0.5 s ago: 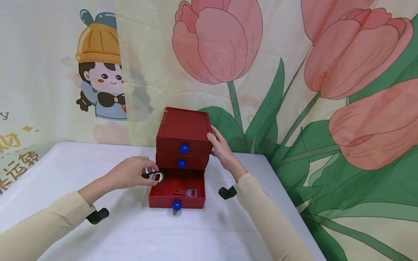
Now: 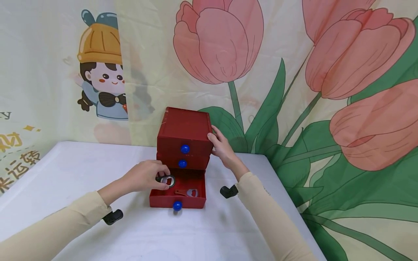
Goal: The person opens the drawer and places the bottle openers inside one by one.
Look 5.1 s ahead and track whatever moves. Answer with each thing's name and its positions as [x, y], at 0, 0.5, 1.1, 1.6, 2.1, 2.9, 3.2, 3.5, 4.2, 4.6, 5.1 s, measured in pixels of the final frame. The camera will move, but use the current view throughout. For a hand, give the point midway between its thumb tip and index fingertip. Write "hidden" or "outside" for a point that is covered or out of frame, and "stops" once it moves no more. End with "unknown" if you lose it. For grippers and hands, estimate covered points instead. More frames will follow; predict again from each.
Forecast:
black-handled bottle opener: [165, 180] [173, 184] [174, 187] [175, 189] [176, 190] [172, 190] stops
left hand: [166, 183] [173, 187] [174, 191] [173, 192] [175, 190] [158, 182] [150, 184] [146, 190] [148, 207] [158, 208] [170, 207]

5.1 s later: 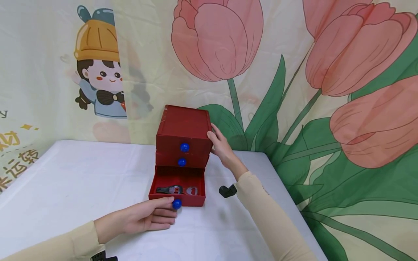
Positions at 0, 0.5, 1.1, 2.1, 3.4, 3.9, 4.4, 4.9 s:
red drawer with blue knob: [177, 192] [177, 192] [178, 191] [178, 185] [180, 175] [180, 173] stops
left hand: [170, 205] [177, 205] [178, 203] [177, 193] [180, 180] [180, 177] stops

